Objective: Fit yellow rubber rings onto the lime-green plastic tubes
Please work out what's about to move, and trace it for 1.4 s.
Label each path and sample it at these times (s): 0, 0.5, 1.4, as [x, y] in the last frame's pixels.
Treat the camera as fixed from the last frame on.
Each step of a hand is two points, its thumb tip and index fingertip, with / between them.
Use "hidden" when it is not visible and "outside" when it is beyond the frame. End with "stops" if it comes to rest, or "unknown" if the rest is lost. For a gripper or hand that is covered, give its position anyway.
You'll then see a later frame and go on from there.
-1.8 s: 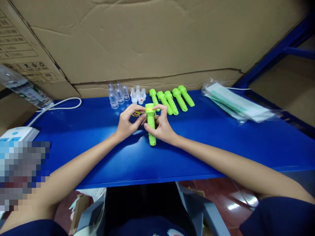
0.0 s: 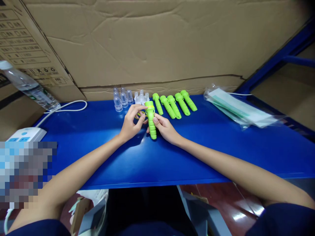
right hand: [152, 118]/[144, 121] [150, 119]/[146, 108] [147, 123]/[145, 111]

